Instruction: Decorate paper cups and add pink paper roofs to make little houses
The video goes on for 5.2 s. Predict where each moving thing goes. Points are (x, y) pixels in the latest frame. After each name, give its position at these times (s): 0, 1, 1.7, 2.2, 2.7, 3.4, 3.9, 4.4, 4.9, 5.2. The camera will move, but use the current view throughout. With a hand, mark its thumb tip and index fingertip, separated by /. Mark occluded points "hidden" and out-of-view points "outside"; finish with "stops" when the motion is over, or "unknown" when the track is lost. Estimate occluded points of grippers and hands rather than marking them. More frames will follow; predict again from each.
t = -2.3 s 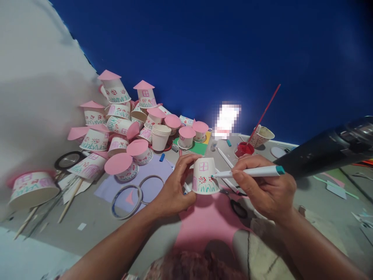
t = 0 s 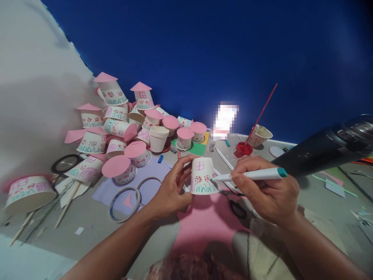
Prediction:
white marker with teal end: (251, 175) (249, 175) (252, 175) (254, 174) (243, 159) (226, 163) (235, 175) (236, 175) stops
left hand: (197, 197)/(198, 160) (194, 198)/(199, 161) (198, 197)/(198, 159) (198, 197)/(198, 160) (202, 193)/(197, 156) (195, 193)/(200, 159) (196, 188)/(200, 158) stops
right hand: (231, 174)/(232, 181) (230, 176)/(231, 182) (233, 174)/(234, 180) (234, 172)/(235, 179) (224, 172)/(226, 153) (214, 183)/(213, 155) (223, 175)/(219, 181) (223, 173)/(220, 177) (225, 175)/(223, 178) (225, 175)/(222, 180)

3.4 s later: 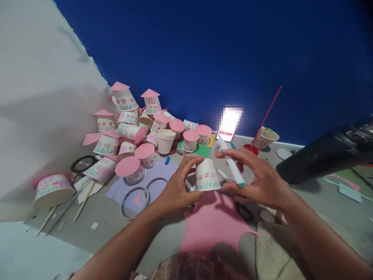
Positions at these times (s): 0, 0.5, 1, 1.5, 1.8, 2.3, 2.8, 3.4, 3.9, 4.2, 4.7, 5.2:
white marker with teal end: (231, 163) (240, 175) (241, 174) (244, 174) (243, 174) (240, 176) (238, 177) (239, 179) (245, 177) (243, 179) stops
left hand: (201, 193)/(206, 160) (203, 188)/(206, 159) (201, 189)/(207, 159) (201, 189)/(206, 160) (201, 189)/(206, 160) (201, 191)/(209, 163) (202, 192)/(210, 163) (202, 193)/(210, 164) (201, 191)/(209, 162) (200, 192)/(210, 163) (201, 192)/(211, 163) (201, 195)/(212, 165)
right hand: (220, 183)/(219, 156) (228, 175)/(225, 180) (229, 173)/(225, 177) (230, 174)/(228, 177) (231, 175)/(227, 179) (227, 175)/(225, 178) (225, 177)/(223, 181) (226, 180)/(223, 185) (231, 177)/(230, 181) (228, 180)/(226, 185) (230, 179)/(227, 185) (229, 176)/(227, 181)

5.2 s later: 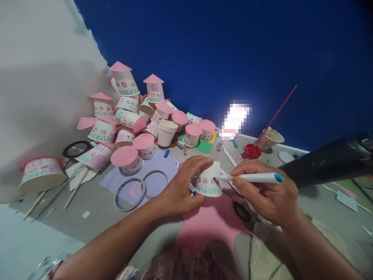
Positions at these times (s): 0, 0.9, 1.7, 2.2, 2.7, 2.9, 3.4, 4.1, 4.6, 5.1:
white marker with teal end: (249, 178) (255, 178) (245, 179) (256, 175) (253, 177) (250, 177) (255, 175) (253, 175) (259, 174) (256, 178)
right hand: (235, 175)/(232, 181) (239, 175)/(236, 182) (231, 179)/(229, 186) (240, 174)/(238, 180) (239, 175)/(235, 181) (238, 176)/(234, 183) (239, 174)/(236, 181) (239, 174)/(237, 181) (243, 173)/(241, 179) (240, 176)/(237, 184)

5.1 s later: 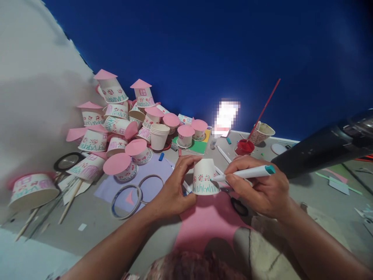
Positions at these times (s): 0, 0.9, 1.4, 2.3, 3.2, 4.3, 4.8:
white marker with teal end: (244, 174) (248, 171) (256, 165) (225, 163) (239, 167) (236, 172) (235, 170)
right hand: (229, 174)/(226, 181) (232, 170)/(230, 176) (239, 167)/(237, 172) (215, 192)/(210, 153) (227, 168)/(227, 175) (224, 173)/(223, 177) (223, 171)/(221, 175)

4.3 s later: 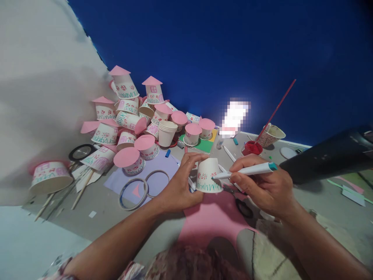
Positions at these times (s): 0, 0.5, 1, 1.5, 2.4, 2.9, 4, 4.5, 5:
white marker with teal end: (246, 172) (244, 170) (247, 168) (255, 167) (249, 170) (260, 166) (268, 164) (271, 166) (270, 168)
left hand: (199, 190)/(211, 160) (203, 191)/(211, 161) (202, 191)/(211, 161) (202, 192)/(210, 159) (203, 192)/(210, 161) (202, 191)/(210, 160) (198, 194)/(206, 158) (205, 196)/(208, 158) (208, 195)/(210, 158)
right hand: (233, 172)/(231, 176) (231, 170)/(230, 173) (235, 168)/(233, 174) (239, 168)/(239, 174) (236, 170)/(235, 179) (244, 165)/(244, 171) (250, 165)/(250, 169) (253, 165)/(252, 169) (252, 167)/(251, 174)

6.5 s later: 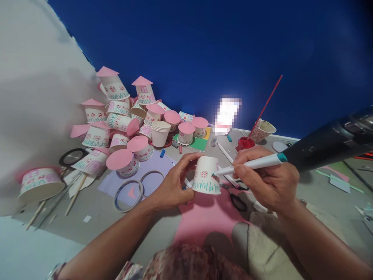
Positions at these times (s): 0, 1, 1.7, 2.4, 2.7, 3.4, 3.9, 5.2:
white marker with teal end: (251, 165) (256, 165) (252, 167) (263, 161) (263, 164) (260, 162) (262, 161) (263, 163)
left hand: (196, 195)/(206, 158) (196, 195)/(203, 157) (195, 196)/(205, 158) (204, 191)/(204, 155) (204, 189)/(201, 151) (208, 192)/(201, 152) (206, 190)/(199, 151) (205, 189)/(200, 151)
right hand: (235, 166)/(233, 171) (239, 165)/(240, 174) (236, 167)/(236, 174) (246, 161)/(246, 169) (245, 163)/(245, 171) stops

